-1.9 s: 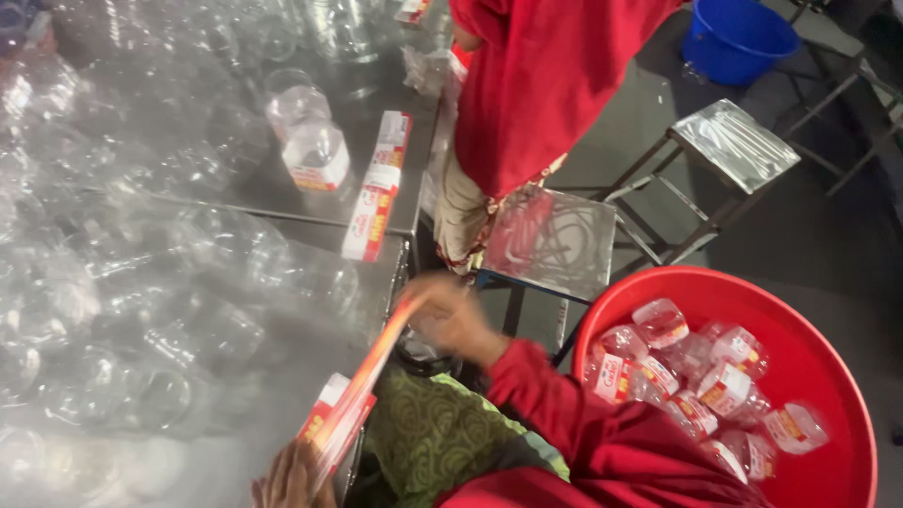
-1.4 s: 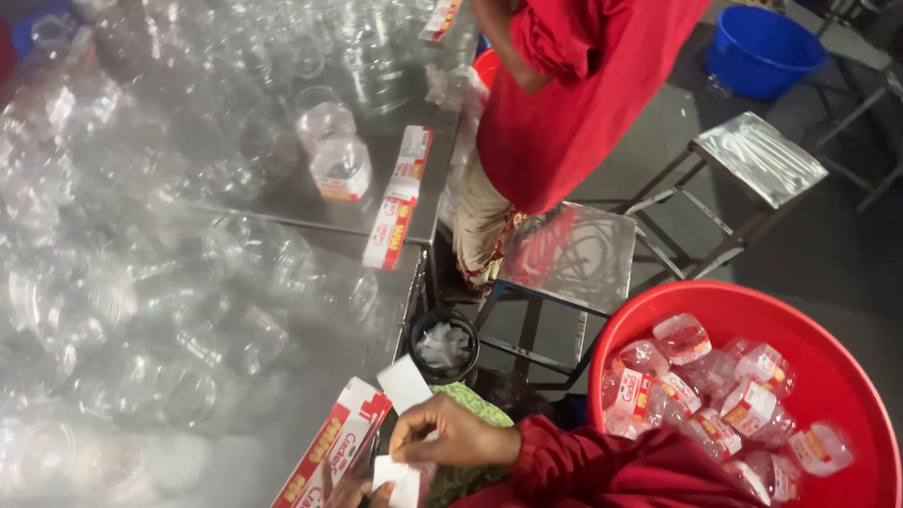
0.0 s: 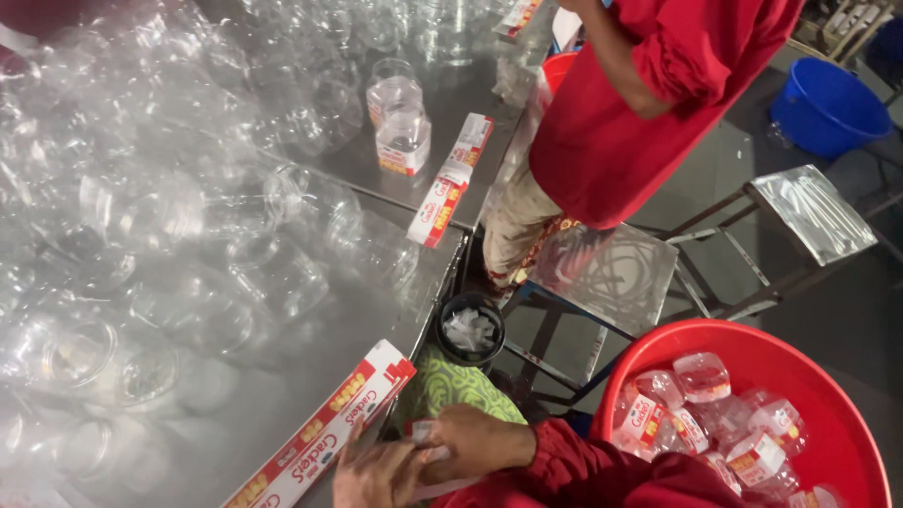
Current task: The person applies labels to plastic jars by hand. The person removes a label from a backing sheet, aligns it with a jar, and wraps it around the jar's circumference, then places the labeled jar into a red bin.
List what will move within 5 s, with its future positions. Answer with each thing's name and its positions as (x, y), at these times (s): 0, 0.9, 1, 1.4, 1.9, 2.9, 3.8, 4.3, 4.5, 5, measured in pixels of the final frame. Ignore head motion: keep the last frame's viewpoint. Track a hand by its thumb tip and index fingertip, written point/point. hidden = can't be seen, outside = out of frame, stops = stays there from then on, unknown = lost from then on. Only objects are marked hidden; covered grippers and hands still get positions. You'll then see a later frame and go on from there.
red and white Crackers label: (427, 449) (425, 447) (419, 441) (424, 434) (394, 418) (483, 353) (522, 394) (448, 449) (467, 410) (445, 362)
clear plastic jar: hidden hidden hidden hidden hidden (300, 333) (406, 451) (429, 452) (457, 411) (435, 351)
left hand: (423, 454)/(417, 442) (413, 436)/(412, 430) (404, 432)/(406, 426) (412, 419)/(409, 409) (375, 414)/(367, 408) (332, 351)/(295, 305) (383, 463)/(367, 419) (416, 478)/(413, 410) (428, 436)/(403, 384) (415, 371)/(396, 356)
right hand: (428, 473)/(440, 455) (425, 418)/(422, 414) (441, 381)/(439, 393) (425, 415)/(420, 399) (469, 321)/(477, 320) (481, 387)/(481, 377) (525, 361)/(519, 360) (505, 400)/(501, 370) (493, 382)/(494, 368) (486, 423)/(471, 407)

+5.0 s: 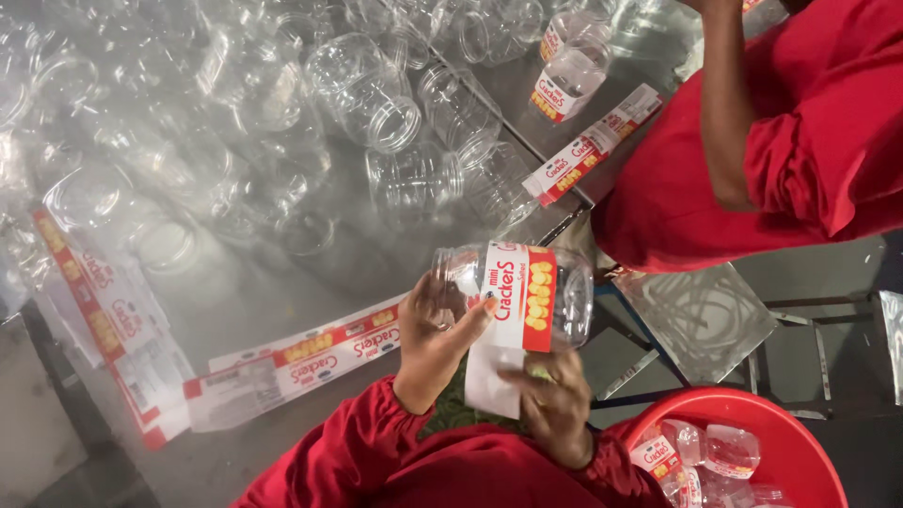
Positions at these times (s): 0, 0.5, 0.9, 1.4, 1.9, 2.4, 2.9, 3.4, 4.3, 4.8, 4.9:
red and white Crackers label: (514, 310) (535, 305) (535, 309) hidden hidden hidden hidden hidden hidden hidden hidden
clear plastic jar: (511, 296) (527, 308) (519, 310) hidden hidden hidden hidden hidden hidden hidden hidden
red and white Crackers label: hidden hidden (325, 346) (325, 346) (339, 348) (508, 300) (455, 315) (416, 328) (449, 341) (440, 388) (440, 390)
left hand: (489, 305)/(475, 283) (514, 354)/(492, 276) (515, 344)/(489, 305) (416, 338)/(407, 305) (408, 341)/(408, 336) (401, 342)/(396, 303) (441, 374)/(442, 363) (399, 353)/(399, 346) (357, 334)/(356, 331) (423, 371)/(429, 356) (414, 378)/(417, 357)
right hand: (519, 382)/(516, 362) (537, 364)/(560, 351) (559, 315)/(554, 261) (612, 393)/(619, 349) (463, 336)/(467, 301) (645, 270)/(649, 267) (465, 381)/(476, 363) (507, 335)/(494, 345) (531, 332)/(528, 331) (435, 386)/(441, 367) (429, 392)/(432, 371)

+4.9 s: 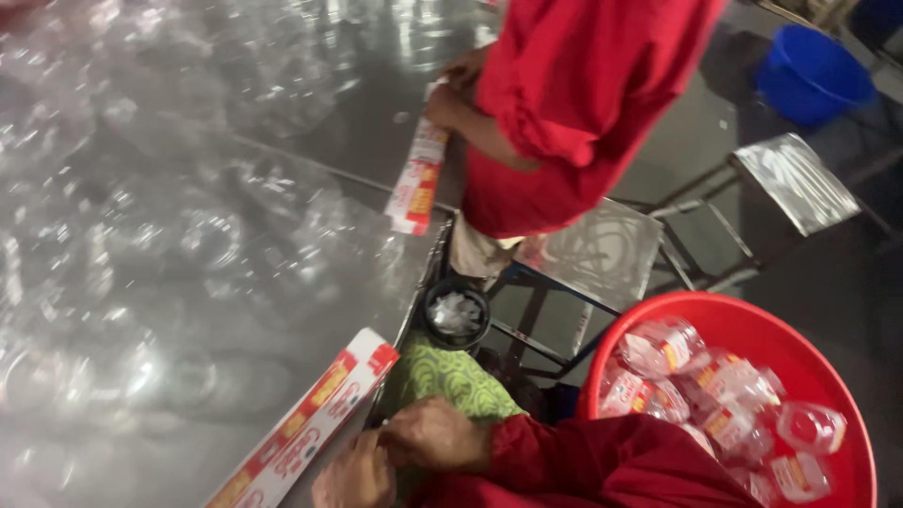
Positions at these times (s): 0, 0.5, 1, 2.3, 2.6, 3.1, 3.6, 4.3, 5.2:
red and white Crackers label: (387, 456) (384, 466) (390, 429) (533, 305) (538, 305) (473, 433) (435, 429) (454, 360) (452, 351)
clear plastic jar: (356, 247) (356, 247) (356, 247) (406, 255) (391, 292) (415, 446) (426, 433) (429, 357) (428, 366)
left hand: (382, 446)/(376, 425) (365, 438)/(361, 424) (377, 419)/(372, 406) (420, 262)/(381, 223) (395, 307)/(370, 292) (416, 482)/(413, 420) (408, 451)/(392, 410) (416, 371)/(390, 334) (440, 396)/(408, 344)
right hand: (389, 458)/(384, 437) (391, 440)/(388, 429) (420, 370)/(419, 367) (559, 316)/(559, 308) (575, 306)/(570, 295) (460, 442)/(455, 430) (474, 378)/(493, 374) (477, 409)/(486, 407) (468, 411)/(461, 401)

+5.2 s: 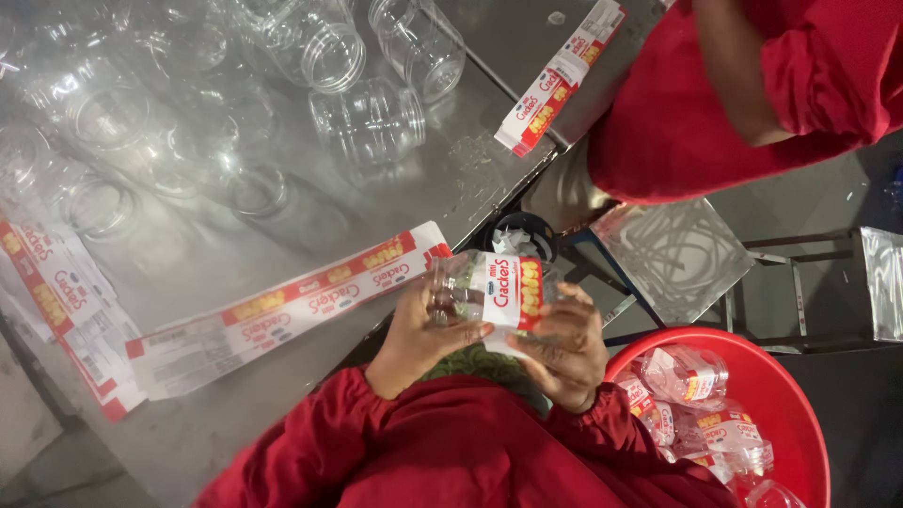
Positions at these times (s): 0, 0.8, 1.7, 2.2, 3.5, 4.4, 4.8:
red and white Crackers label: (293, 310) (293, 310) (366, 301) (379, 300) (495, 296) (468, 304) (451, 312)
left hand: (487, 328)/(474, 264) (494, 331)/(479, 283) (376, 301)/(373, 273) (373, 312)/(376, 307) (408, 345)/(399, 336) (418, 331)/(419, 325) (437, 333)/(425, 305)
right hand: (506, 354)/(509, 342) (537, 301)/(545, 254) (442, 298)/(438, 284) (444, 293)/(444, 260) (439, 341)/(441, 329) (429, 331)/(426, 312) (444, 315)/(439, 317)

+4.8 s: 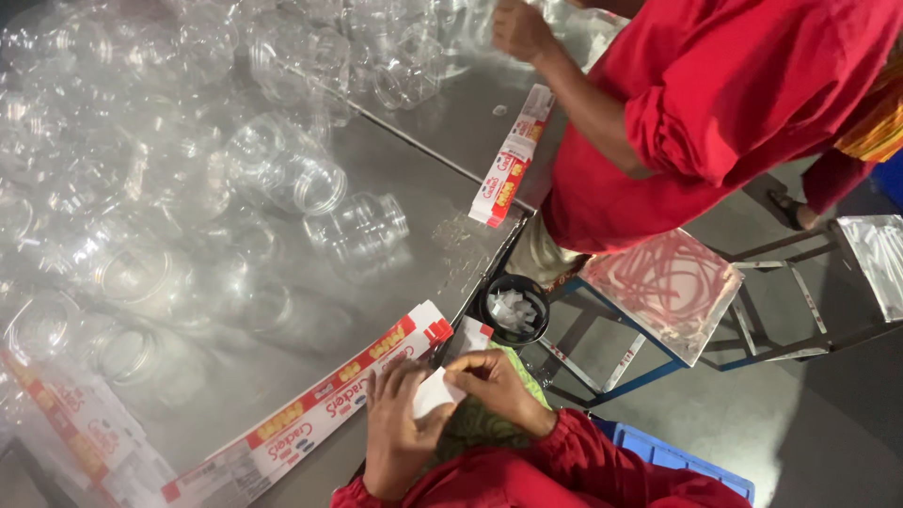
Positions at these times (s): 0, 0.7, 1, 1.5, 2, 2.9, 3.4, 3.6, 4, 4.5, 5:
red and white Crackers label: (443, 384) (445, 380) (442, 395) (432, 383) (455, 432) (441, 424) (436, 421) (423, 391) (394, 380) (457, 352) (593, 307)
clear plastic jar: (261, 301) (261, 301) (261, 301) (261, 301) (261, 301) (261, 301) (261, 301) (261, 301) (261, 301) (261, 301) (243, 343)
left hand: (442, 401)/(426, 376) (432, 401)/(433, 392) (426, 394)/(431, 386) (410, 372)/(408, 372) (438, 412)/(429, 407) (432, 414)/(431, 404) (432, 407)/(427, 406) (419, 389)/(418, 381) (383, 364)/(383, 358) (354, 348)/(320, 322) (346, 339)/(317, 321)
right hand: (447, 381)/(444, 384) (443, 399)/(443, 381) (447, 374)/(456, 385) (437, 419)/(430, 408) (457, 416)/(459, 406) (456, 393)/(454, 397) (443, 383)/(450, 390) (483, 322)/(486, 342) (485, 290)/(490, 285) (488, 354)/(481, 342) (624, 297)/(621, 300)

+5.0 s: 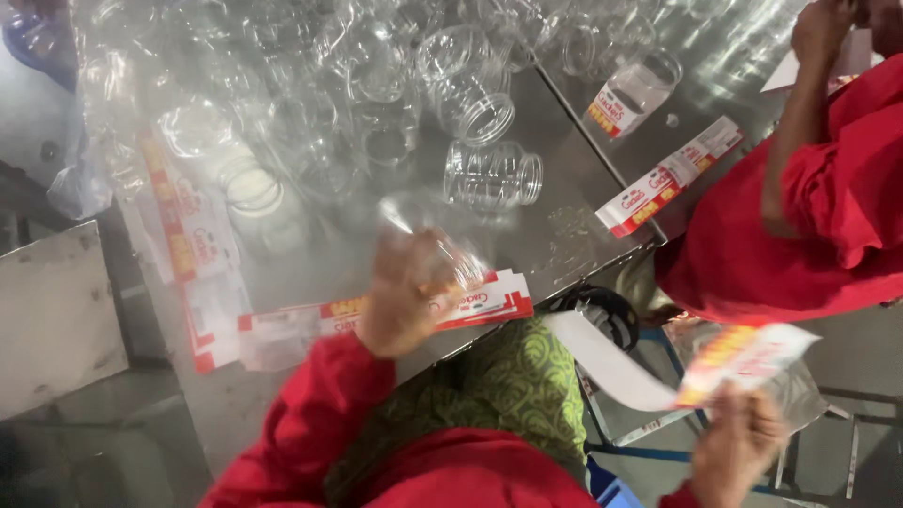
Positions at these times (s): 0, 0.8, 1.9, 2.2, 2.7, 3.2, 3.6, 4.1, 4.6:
red and white Crackers label: (684, 378) (630, 377) (534, 412) (550, 391) (541, 355) (590, 355) outside stops
clear plastic jar: (430, 247) (485, 341) (534, 398) (550, 382) (536, 344) (562, 356) outside stops
red and white Crackers label: hidden hidden (394, 306) (394, 306) (394, 306) (394, 306) (394, 306) (388, 295) (666, 193)
left hand: (454, 288)/(453, 259) (481, 332)/(479, 294) (502, 402)/(523, 340) (526, 387)/(531, 324) (522, 359)/(512, 306) (564, 404)/(551, 339) (480, 305)/(471, 244) (450, 302)/(443, 300) (438, 299)/(446, 276)
right hand: (733, 385)/(729, 386) (667, 372)/(665, 362) (569, 425)/(576, 407) (599, 379)/(591, 368) (545, 409)/(544, 401) (607, 353)/(601, 312) (728, 470)/(743, 453) (516, 319)/(531, 279) (731, 297)/(726, 299)

